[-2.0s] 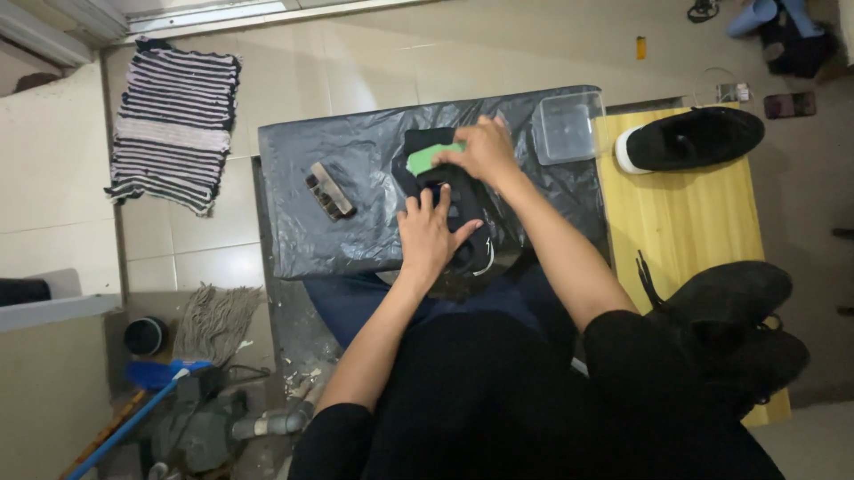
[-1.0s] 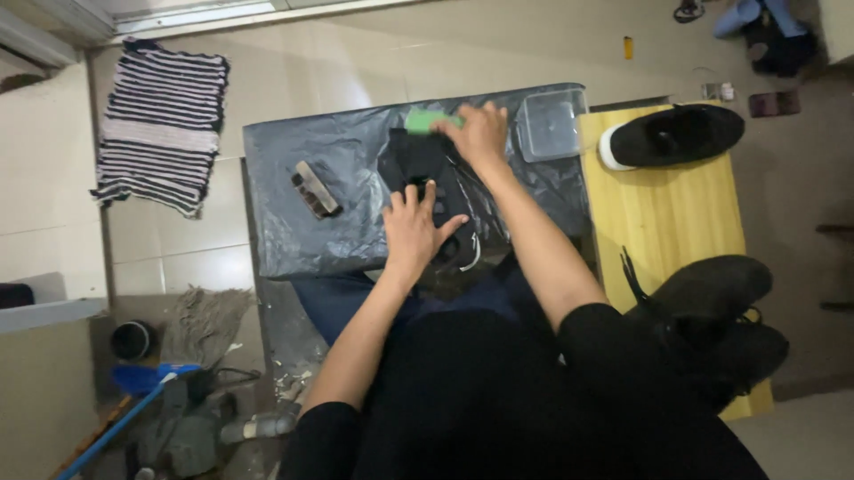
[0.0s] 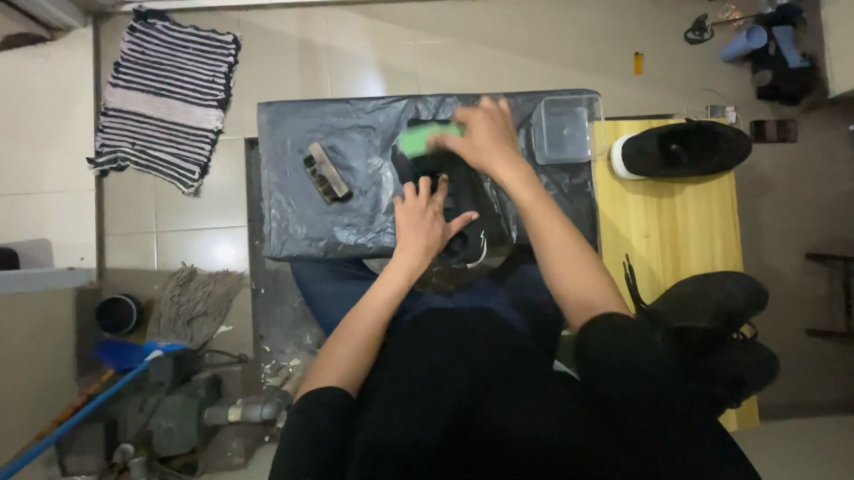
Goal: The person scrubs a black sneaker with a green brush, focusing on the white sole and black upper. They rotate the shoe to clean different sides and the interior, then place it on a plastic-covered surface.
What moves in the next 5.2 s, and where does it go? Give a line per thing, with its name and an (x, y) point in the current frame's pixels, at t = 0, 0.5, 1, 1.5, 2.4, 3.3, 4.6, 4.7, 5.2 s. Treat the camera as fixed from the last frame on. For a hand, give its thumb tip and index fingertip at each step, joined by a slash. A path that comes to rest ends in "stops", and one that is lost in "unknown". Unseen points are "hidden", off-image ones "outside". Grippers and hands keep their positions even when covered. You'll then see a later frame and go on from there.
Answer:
green scrub brush: (427, 139) (429, 113) (437, 163) (440, 124) (445, 162) (424, 131) (435, 153) (430, 138) (449, 166)
right hand: (429, 143)/(455, 131) (429, 116)/(454, 106) (448, 164)/(460, 155) (449, 125)/(465, 129) (458, 161)/(472, 156) (433, 128)/(449, 122) (443, 155)/(460, 151) (439, 138)/(458, 132) (457, 168)/(477, 168)

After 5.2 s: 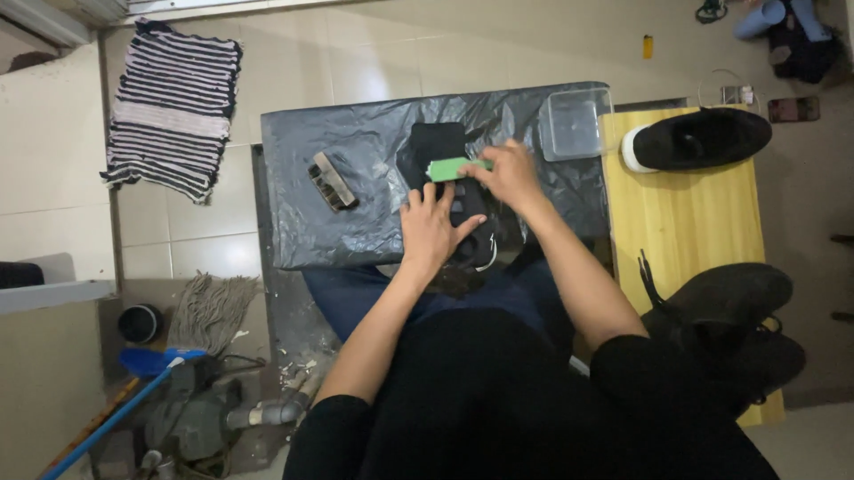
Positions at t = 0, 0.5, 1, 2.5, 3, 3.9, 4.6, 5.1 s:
green scrub brush: (454, 168) (450, 133) (436, 122) (451, 126) (458, 167) (435, 127) (437, 114) (455, 147)
right hand: (462, 170)/(482, 169) (465, 136)/(479, 132) (446, 122)/(467, 124) (466, 120)/(478, 123) (466, 170)/(481, 168) (443, 132)/(460, 127) (443, 118)/(466, 114) (463, 153)/(484, 148)

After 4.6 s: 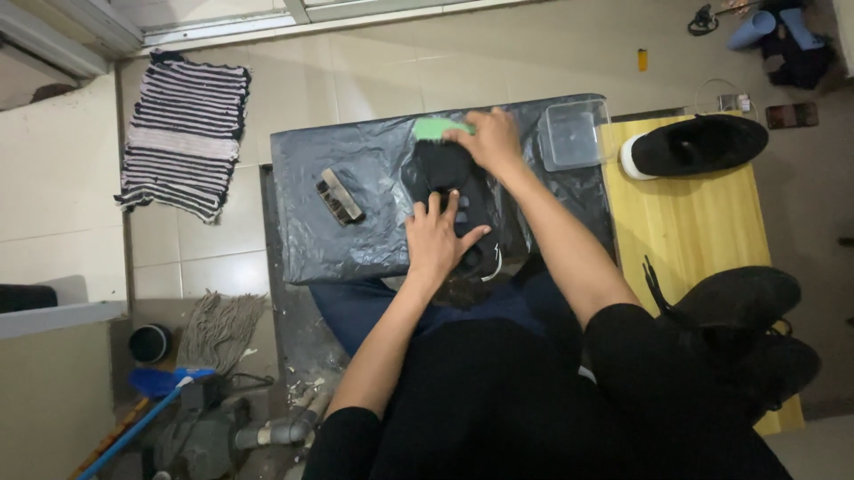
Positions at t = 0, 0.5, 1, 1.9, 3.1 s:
green scrub brush: (439, 129) (458, 161) (476, 148) (502, 150) (592, 138)
left hand: (486, 232)/(453, 195) (486, 231)/(453, 195) (473, 228)/(448, 181) (429, 221)/(415, 220) (446, 230)/(416, 208)
right hand: (445, 133)/(467, 129) (465, 165)/(486, 161) (474, 173)/(493, 167) (483, 195)/(501, 186) (607, 169)/(599, 143)

